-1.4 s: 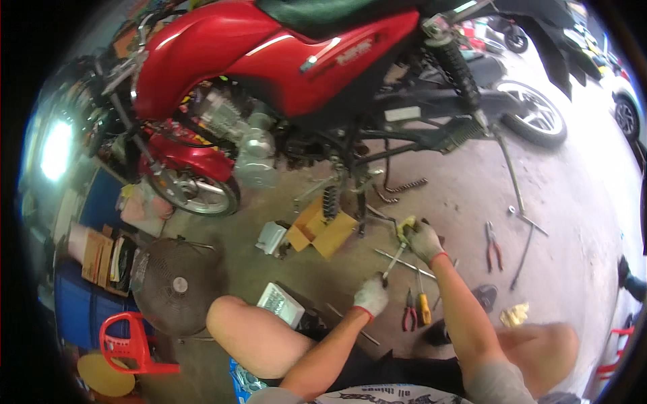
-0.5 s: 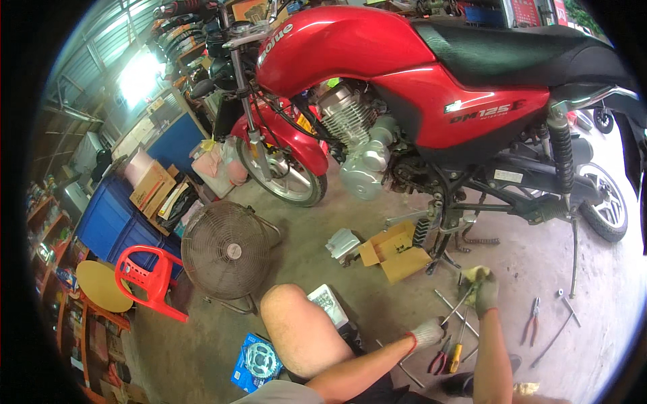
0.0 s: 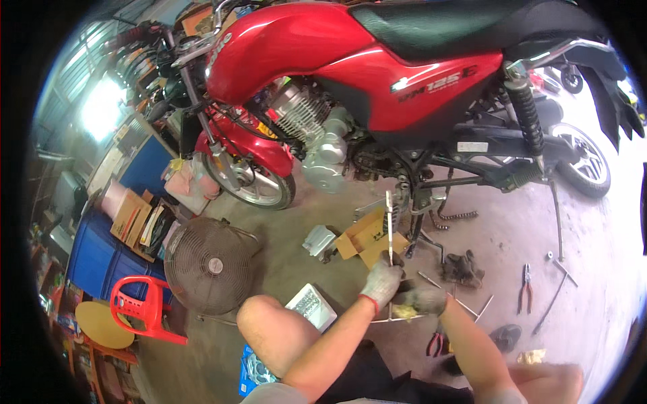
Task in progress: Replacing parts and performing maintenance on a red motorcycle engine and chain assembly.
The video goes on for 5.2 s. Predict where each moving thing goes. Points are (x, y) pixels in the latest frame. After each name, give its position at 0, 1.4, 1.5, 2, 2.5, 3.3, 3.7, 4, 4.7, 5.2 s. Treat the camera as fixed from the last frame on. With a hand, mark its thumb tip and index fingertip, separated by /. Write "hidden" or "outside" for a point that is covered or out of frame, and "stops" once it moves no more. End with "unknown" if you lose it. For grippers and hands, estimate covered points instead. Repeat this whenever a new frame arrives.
T-handle socket wrench: (390, 252) (348, 231) (346, 233) (334, 231) (336, 221) (338, 222) (341, 223) (338, 219) (357, 223) (358, 221)
yellow rag: (405, 311) (353, 258) (351, 257) (346, 252) (343, 248) (346, 239) (347, 240) (341, 241) (359, 252) (361, 248)
left hand: (398, 269)/(399, 268) (345, 272)/(359, 275) (341, 269)/(353, 271) (334, 266)/(329, 253) (328, 270)/(329, 262) (342, 279)/(337, 253) (353, 285)/(354, 264) (331, 266)/(342, 260) (341, 265)/(356, 265) (343, 264)/(351, 266)
right hand: (395, 303)/(386, 296) (339, 230)/(339, 236) (339, 227)/(336, 235) (329, 227)/(325, 231) (330, 222)/(327, 230) (337, 214)/(332, 221) (338, 212)/(335, 222) (335, 213)/(331, 221) (350, 223)/(344, 226) (351, 223)/(348, 232)

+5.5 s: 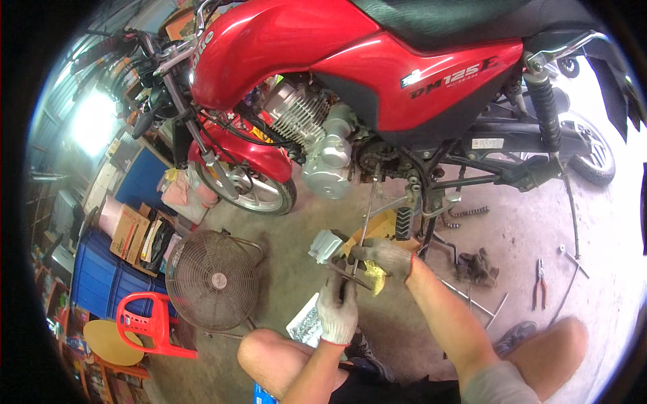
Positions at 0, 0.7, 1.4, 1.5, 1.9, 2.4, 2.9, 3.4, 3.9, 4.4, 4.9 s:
yellow rag: (376, 276) (378, 263) (376, 256) (376, 257) (373, 257) (374, 255) (391, 285) (394, 291) (398, 297) (401, 302) (387, 299)
left hand: (352, 284)/(349, 278) (361, 290)/(365, 289) (364, 297)/(364, 281) (358, 296)/(355, 278) (358, 288)/(366, 279) (348, 268)/(357, 268) (357, 270)/(356, 266) (326, 262)/(331, 271) (322, 261)/(326, 274) stops
right hand: (353, 253)/(351, 260) (357, 238)/(351, 244) (357, 228)/(353, 238) (358, 228)/(353, 236) (355, 229)/(350, 233) (358, 226)/(354, 236) (362, 260)/(374, 262) (376, 281)/(383, 274) (377, 286)/(388, 283) (372, 284)/(389, 283) (360, 270)/(379, 283)

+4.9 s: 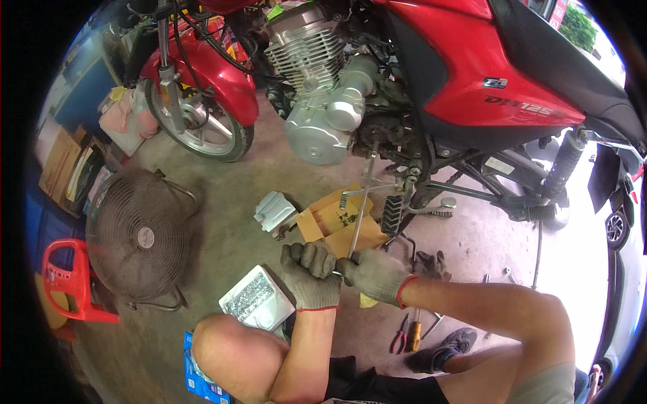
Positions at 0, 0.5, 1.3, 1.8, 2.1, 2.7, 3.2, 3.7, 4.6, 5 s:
right hand: (342, 263)/(356, 277) (343, 264)/(355, 277) (346, 274)/(350, 273) (340, 266)/(349, 274) (340, 266)/(350, 275) (340, 266)/(351, 276) (340, 268)/(348, 276) (339, 268)/(346, 274) (343, 264)/(351, 265) (346, 261)/(352, 260)

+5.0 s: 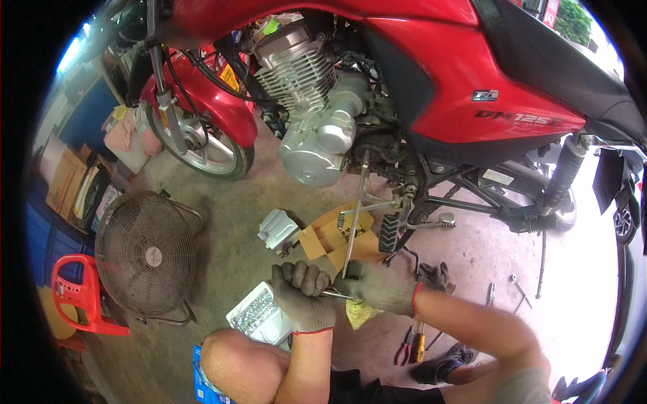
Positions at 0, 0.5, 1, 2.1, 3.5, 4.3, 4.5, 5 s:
right hand: (341, 281)/(349, 279) (334, 284)/(344, 289) (337, 279)/(333, 284) (338, 283)/(350, 289) (331, 284)/(348, 288) (330, 285)/(346, 292) (329, 284)/(343, 290) (330, 287)/(339, 290)

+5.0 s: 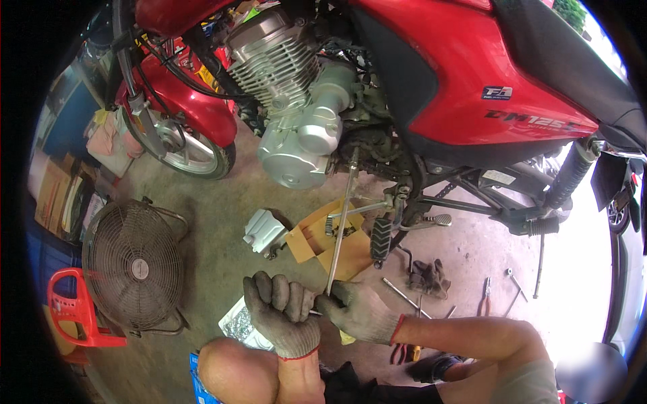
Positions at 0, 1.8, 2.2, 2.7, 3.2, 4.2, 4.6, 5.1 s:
T-handle socket wrench: (341, 230) (346, 237) (347, 237) (346, 239) (346, 239) (354, 294) (362, 313) (362, 327)
yellow rag: (347, 337) (348, 328) (350, 325) (348, 330) (347, 331) hidden hidden (421, 249)
left hand: (247, 278)/(267, 303) (265, 280)/(281, 298) (268, 279)/(285, 295) (262, 278)/(280, 301) (264, 278)/(282, 303) (333, 277)/(332, 271) (359, 256)/(354, 245) (345, 203)/(333, 205)
right hand: (320, 303)/(330, 303) (326, 299)/(340, 299) (329, 296)/(343, 297) (327, 297)/(334, 296) (328, 298)/(335, 298) (364, 339)/(367, 335) (375, 333)/(376, 328) (438, 214)/(432, 212)

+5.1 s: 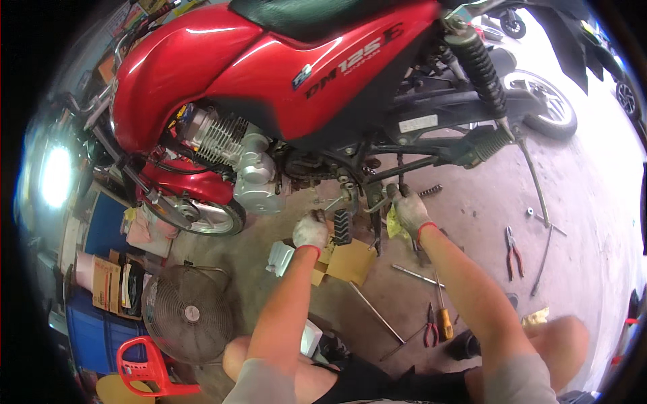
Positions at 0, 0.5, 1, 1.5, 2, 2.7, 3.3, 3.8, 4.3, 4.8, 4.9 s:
yellow rag: (395, 224) (394, 222) (392, 221) (393, 222) (433, 235) (447, 202) hidden hidden hidden hidden hidden
motorcycle drive chain: (426, 193) (426, 193) (426, 193) (426, 193) (426, 193) (426, 193) (422, 156) (437, 145) (430, 143) (439, 151) (440, 153)
left hand: (317, 211)/(313, 216) (323, 213)/(319, 218) (324, 214)/(320, 219) (321, 213)/(317, 216) (338, 214)/(337, 210) (407, 229)/(390, 215) (388, 201)/(384, 200) (404, 192)/(404, 192) (412, 190)/(410, 183) (427, 202)/(426, 202) (419, 205)/(418, 205)
right hand: (393, 186)/(395, 187) (385, 187)/(393, 190) (382, 183)/(392, 188) (388, 187)/(394, 193) (428, 210)/(426, 212) (433, 192)/(432, 189) (441, 150)/(437, 155) (454, 139)/(449, 143) (453, 145)/(449, 147) (452, 150)/(448, 151) (451, 150)/(447, 152)

